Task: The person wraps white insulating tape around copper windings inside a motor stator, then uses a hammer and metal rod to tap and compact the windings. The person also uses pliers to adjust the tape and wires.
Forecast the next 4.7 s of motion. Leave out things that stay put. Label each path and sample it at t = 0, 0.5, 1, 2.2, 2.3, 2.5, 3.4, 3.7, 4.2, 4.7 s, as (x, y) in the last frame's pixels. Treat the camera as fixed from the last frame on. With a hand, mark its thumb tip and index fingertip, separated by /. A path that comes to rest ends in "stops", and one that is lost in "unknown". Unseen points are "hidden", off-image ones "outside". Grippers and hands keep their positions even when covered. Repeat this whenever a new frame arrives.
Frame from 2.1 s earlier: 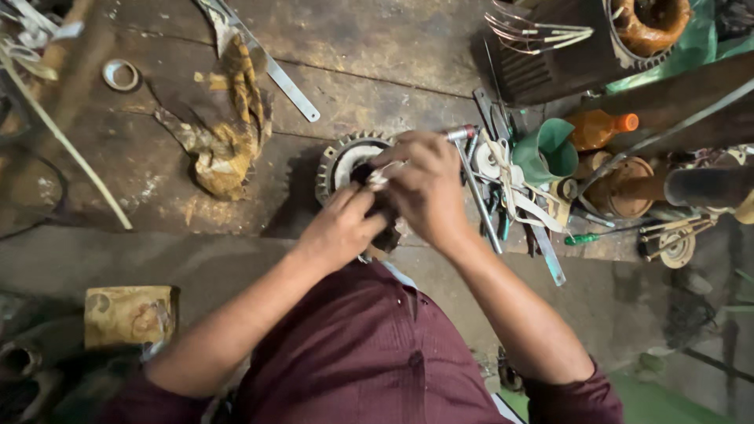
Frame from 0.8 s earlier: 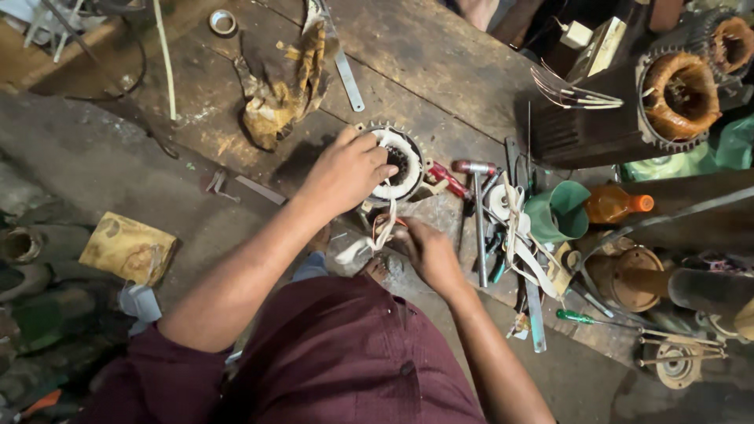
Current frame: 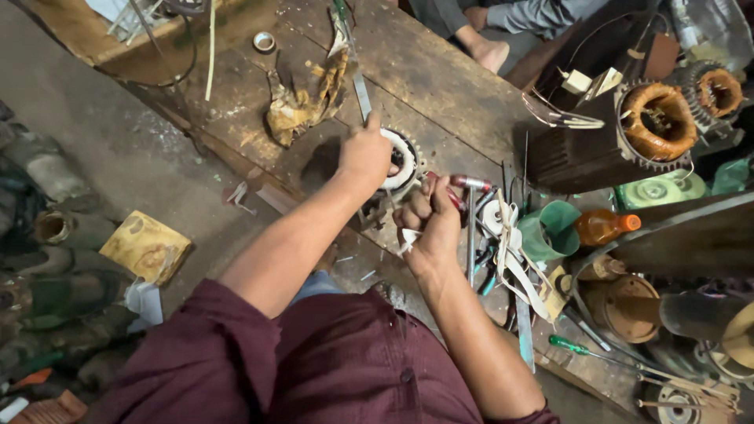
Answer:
white insulating tape strip: (406, 236) (392, 260) (382, 203) (394, 190) (393, 190) (385, 194) (383, 188) (391, 175) (380, 174) (371, 240)
left hand: (394, 170)/(377, 148) (394, 161)/(378, 148) (380, 206)/(389, 213) (380, 195)/(391, 175) (378, 197)/(386, 188) (376, 207)/(374, 206) (376, 206)/(379, 198) (375, 217)/(380, 201) (382, 226)/(381, 214) (372, 188)/(374, 182)
right hand: (448, 177)/(429, 194) (429, 204)/(408, 225) (358, 283)/(357, 270) (401, 215)/(401, 192) (401, 209)/(406, 192) (400, 193)/(405, 180) (392, 187)/(399, 188) (405, 151)/(409, 144) (397, 216)/(388, 192) (394, 226)/(393, 219)

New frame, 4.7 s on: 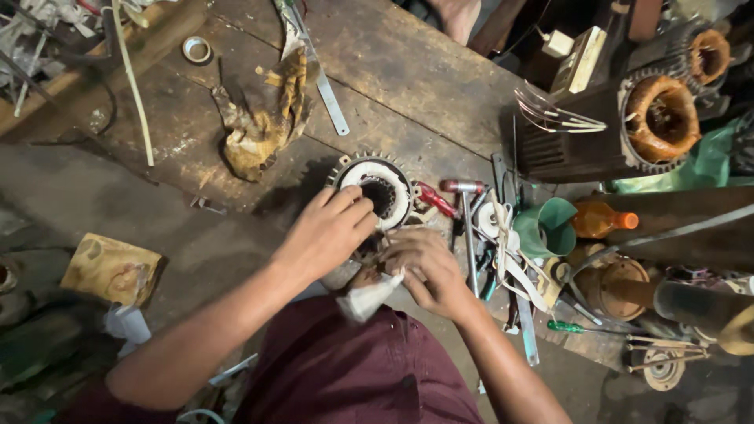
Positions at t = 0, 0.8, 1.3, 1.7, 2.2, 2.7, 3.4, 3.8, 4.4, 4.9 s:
white insulating tape strip: (375, 292) (422, 297) (380, 242) (374, 237) (384, 220) (387, 226) (396, 214) (393, 215) (389, 212) (387, 210)
left hand: (365, 229)/(366, 221) (371, 222)/(358, 225) (386, 259)/(380, 249) (361, 247)/(356, 232) (378, 228)/(392, 207) (368, 236)/(378, 233) (346, 243)/(359, 233) (338, 238)/(335, 234) (342, 233)/(339, 226) (343, 232)/(339, 225)
right hand: (396, 271)/(395, 266) (420, 277)/(407, 261) (397, 257)/(393, 244) (379, 246)/(368, 233) (387, 235)/(394, 218) (400, 232)/(397, 225) (413, 203)/(425, 195) (477, 285)/(488, 268) (498, 265)/(506, 261) (492, 275)/(501, 259)

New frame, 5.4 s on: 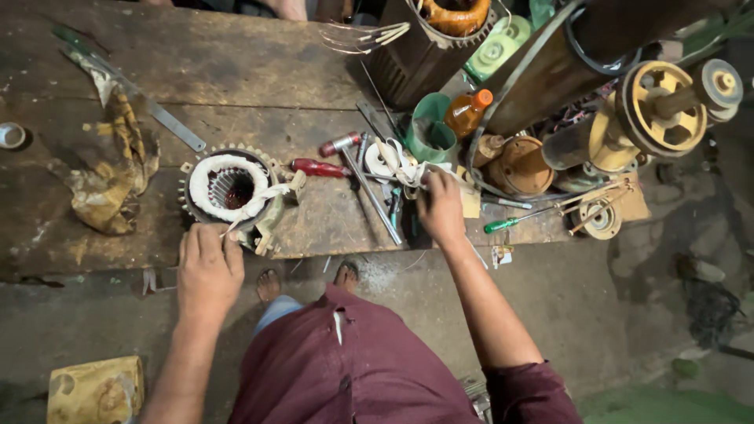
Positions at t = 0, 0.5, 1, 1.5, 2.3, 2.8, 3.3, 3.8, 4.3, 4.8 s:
white insulating tape strip: (266, 197) (273, 198) (270, 199) (270, 198) (276, 193) (277, 190) (275, 193) (258, 198) (365, 178) hidden
brass-handled scissors: hidden hidden (414, 212) (411, 210) (423, 263) (287, 220) (362, 266) (299, 232) (395, 270) (460, 225)
bunch of white tape scraps: (410, 172) (415, 170) (442, 212) (470, 199) stops
left hand: (231, 237)/(223, 231) (235, 237)/(229, 232) (234, 237)/(229, 230) (234, 237)/(228, 233) (222, 233)/(222, 218) (242, 238)/(238, 233) (275, 202)/(266, 186) (236, 199)/(257, 193) (372, 185)/(366, 173) (448, 128)/(455, 110)
right hand: (417, 190)/(425, 179) (417, 185)/(437, 175) (441, 196)/(446, 195) (405, 214)/(419, 209) (401, 288)/(421, 279) (313, 258)/(320, 223) (344, 307)/(374, 282) (283, 268)/(316, 237) (376, 292)/(389, 314) (454, 246)/(466, 244)

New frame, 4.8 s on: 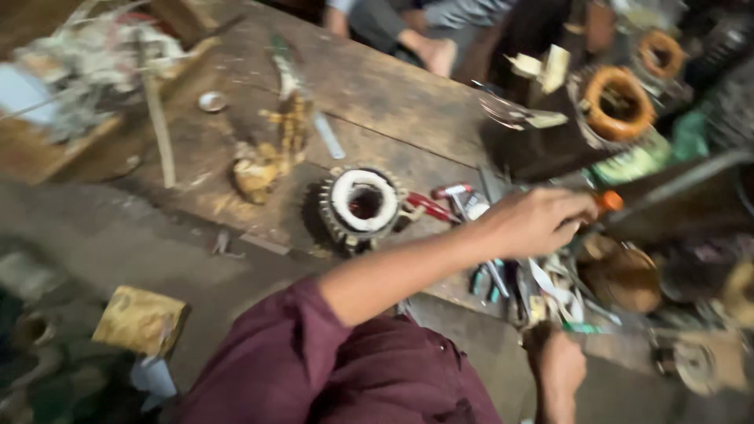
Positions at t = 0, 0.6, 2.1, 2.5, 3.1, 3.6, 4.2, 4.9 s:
finned motor stator: (360, 205) (360, 205) (360, 205) (360, 205) (354, 196) (377, 185) (396, 151) (392, 164)
brass-handled scissors: (533, 309) (537, 269) hidden hidden hidden (525, 272) stops
stained yellow-brown cloth: (269, 158) (255, 145) (271, 157) (243, 196) (266, 232) (274, 220) (341, 243) (322, 226)
left hand: (578, 218)/(591, 205) (243, 143)/(238, 146) (227, 91)/(240, 72) (190, 124)/(233, 126) (250, 204)/(257, 170) (254, 195)/(247, 171) (338, 195)/(337, 169) (324, 205)/(328, 186)
right hand: (524, 327)/(536, 331) (532, 275)/(549, 259) (266, 248)/(267, 235) (278, 198)/(292, 172) (352, 202)/(376, 183) (343, 214)/(373, 193) (374, 189)/(394, 155) (392, 149)/(402, 110)

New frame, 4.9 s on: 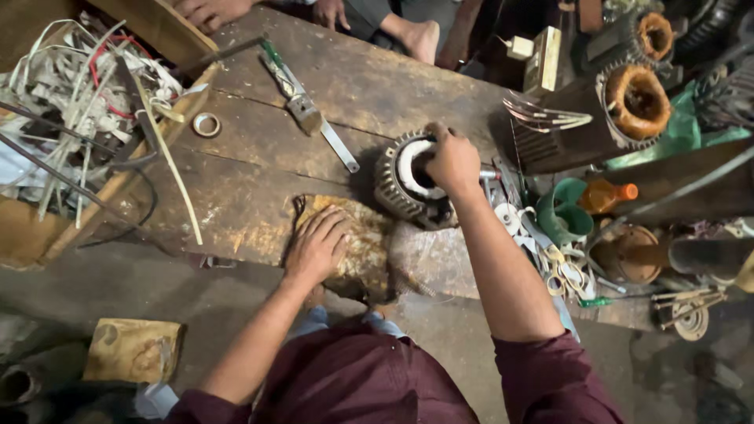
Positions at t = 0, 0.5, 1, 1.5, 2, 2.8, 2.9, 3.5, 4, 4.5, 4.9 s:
finned motor stator: (418, 177) (418, 129) (417, 128) (415, 129) (405, 152) (401, 189) (396, 198) (416, 259) (398, 245) (406, 246) (410, 248)
stained yellow-brown cloth: (348, 245) (349, 242) (379, 243) (374, 239) (355, 215) stops
left hand: (357, 230)/(358, 209) (370, 222)/(371, 191) (393, 187)/(406, 174) (364, 194)/(360, 172) (354, 130)/(348, 127) (383, 132)/(349, 151) (377, 142)/(352, 158) (400, 214)/(412, 202) (377, 221)/(373, 193) (377, 267)/(397, 252) (380, 263)/(395, 252)
right hand: (416, 161)/(424, 118) (431, 105)/(422, 70) (431, 111)/(427, 70) (440, 111)/(435, 80) (419, 170)/(419, 127) (425, 151)/(443, 149) (421, 167)/(443, 161) (466, 272)/(456, 257) (446, 261)/(439, 239) (492, 241)/(492, 215) (482, 228)/(482, 204)

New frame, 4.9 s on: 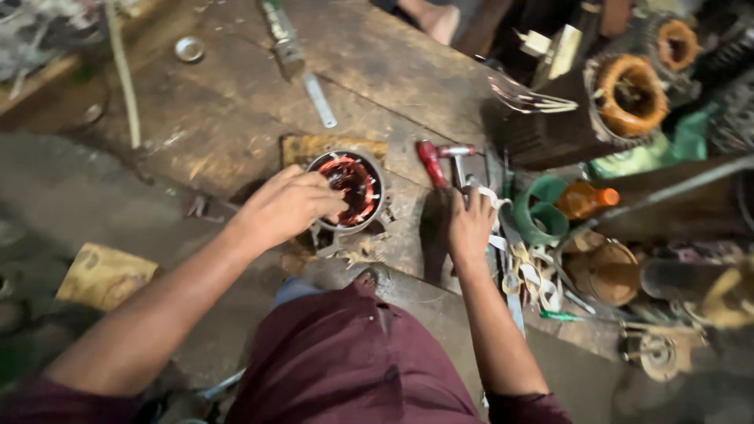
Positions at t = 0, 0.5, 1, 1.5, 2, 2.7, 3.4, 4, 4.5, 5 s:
finned motor stator: (346, 193) (345, 194) (344, 192) (356, 207) (355, 207) (355, 205) (355, 205) (362, 217) (355, 203) (348, 192)
red-handled screwdriver: (432, 166) (429, 159) (560, 200) (475, 236) (442, 251) (437, 169) (447, 197) (399, 345) (441, 253) (438, 247)
left hand: (325, 214)/(344, 207) (339, 222)/(337, 215) (349, 216)/(368, 198) (388, 159)/(389, 138) (389, 159)/(377, 140) (389, 159)/(379, 138) (389, 160)/(377, 140) (402, 175)/(392, 147) (391, 162)/(376, 139) (329, 234)/(339, 217)
right hand: (451, 211)/(455, 185) (419, 169)/(441, 154) (535, 212)/(559, 182) (529, 263)/(442, 222) (452, 253)/(418, 254) (449, 200)/(417, 197) (406, 187)/(411, 209) (371, 331)/(385, 324) (408, 226)/(410, 249) (406, 221)/(405, 246)

